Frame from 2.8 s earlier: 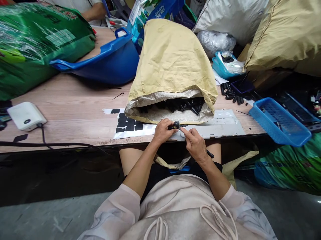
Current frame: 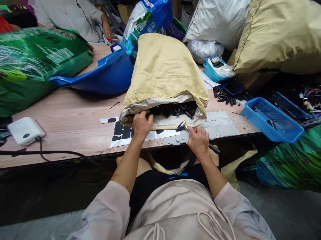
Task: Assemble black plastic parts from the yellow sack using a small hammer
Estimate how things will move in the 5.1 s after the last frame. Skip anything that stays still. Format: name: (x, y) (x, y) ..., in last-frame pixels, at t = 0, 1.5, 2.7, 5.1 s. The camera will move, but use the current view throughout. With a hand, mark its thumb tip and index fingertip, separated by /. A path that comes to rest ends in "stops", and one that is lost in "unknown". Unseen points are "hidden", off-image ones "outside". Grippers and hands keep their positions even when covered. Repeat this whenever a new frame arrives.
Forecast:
small hammer: (190, 131) (191, 129) (183, 131) (192, 127)
black plastic part: (148, 115) (171, 132) (171, 131) hidden
left hand: (152, 116)/(151, 114) (173, 135)/(173, 130) (172, 134)/(172, 127) unknown
right hand: (192, 134)/(188, 127) (193, 132)/(190, 125) (186, 136)/(179, 128) (192, 129)/(190, 123)

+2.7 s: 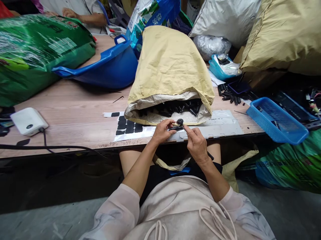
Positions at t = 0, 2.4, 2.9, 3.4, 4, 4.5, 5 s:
small hammer: (187, 129) (195, 125) (195, 124) (195, 126) (192, 127) (182, 133) (188, 132)
right hand: (189, 134)/(183, 125) (196, 126)/(193, 120) (195, 126)/(194, 120) (195, 126)/(194, 121) (192, 128)/(189, 123) (185, 135)/(178, 129) (190, 133)/(185, 127)

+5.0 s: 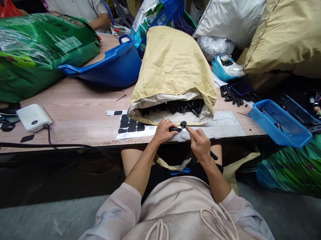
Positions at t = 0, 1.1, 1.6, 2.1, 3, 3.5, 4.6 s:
small hammer: (190, 132) (197, 128) (197, 129) (196, 128) (196, 129) (197, 128) (186, 133)
black plastic part: (175, 129) (180, 136) hidden hidden hidden hidden hidden
left hand: (177, 132)/(177, 129) (181, 139)/(181, 137) unknown
right hand: (192, 133)/(187, 127) (197, 130)/(195, 124) (196, 129)/(195, 125) (196, 130)/(195, 124) (196, 129)/(195, 125) (196, 130)/(196, 125) (188, 135)/(181, 127)

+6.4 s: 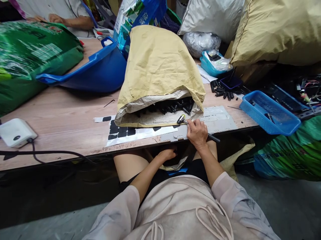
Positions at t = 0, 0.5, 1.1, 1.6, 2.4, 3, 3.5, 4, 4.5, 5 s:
small hammer: (189, 125) (190, 124) (189, 124) (189, 124) (190, 124) (182, 129) (181, 129) (188, 125) stops
black plastic part: hidden hidden hidden (145, 123) (170, 129) stops
right hand: (189, 125)/(188, 120) (189, 125)/(188, 120) (189, 125)/(188, 120) (188, 125)/(188, 121) (189, 125)/(187, 120) (182, 130)/(178, 124) (183, 131)/(177, 125) (188, 125)/(185, 121) (190, 125)/(189, 121) (189, 125)/(189, 121)

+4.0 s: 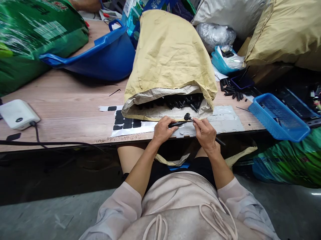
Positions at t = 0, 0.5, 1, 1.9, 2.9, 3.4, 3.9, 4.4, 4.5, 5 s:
small hammer: (195, 123) (196, 122) (196, 122) (196, 122) (196, 122) (196, 122) (196, 123) (197, 122) (198, 120) (186, 126)
black plastic part: (175, 125) (176, 125) (175, 125) (181, 151) hidden hidden hidden hidden hidden hidden
black plastic part: hidden hidden hidden hidden hidden hidden (161, 114) (176, 123) (177, 123) (174, 123)
left hand: (176, 127)/(176, 124) (176, 127)/(176, 123) (175, 130)/(175, 126) (184, 156)/(183, 151) (184, 154)/(181, 154) (148, 106)/(146, 106) (165, 115)/(162, 107) (177, 125)/(178, 120) (177, 125)/(178, 121) (178, 126)/(177, 124)
right hand: (195, 123)/(192, 118) (196, 122)/(195, 118) (196, 123)/(195, 118) (195, 123)/(194, 119) (195, 123)/(195, 119) (195, 122)/(195, 119) (195, 123)/(195, 119) (197, 122)/(196, 118) (199, 121)/(197, 117) (187, 127)/(183, 121)

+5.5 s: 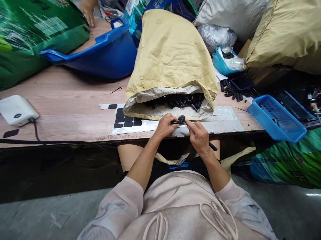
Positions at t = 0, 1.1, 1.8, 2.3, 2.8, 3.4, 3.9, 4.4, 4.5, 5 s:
small hammer: (188, 125) (198, 120) (197, 120) (197, 120) (197, 120) (198, 120) (198, 120) (188, 123) (188, 123) (191, 126)
left hand: (178, 125)/(179, 123) (176, 126)/(177, 124) (183, 144)/(182, 144) (185, 151)/(182, 153) (152, 100)/(144, 100) (173, 127)/(174, 125) (179, 126)/(178, 123) stops
right hand: (189, 127)/(184, 121) (197, 120)/(196, 116) (196, 120)/(196, 116) (197, 120)/(196, 116) (197, 121)/(196, 117) (197, 121)/(196, 117) (198, 120)/(196, 116) (189, 125)/(185, 119) (188, 126)/(183, 120) (191, 126)/(186, 120)

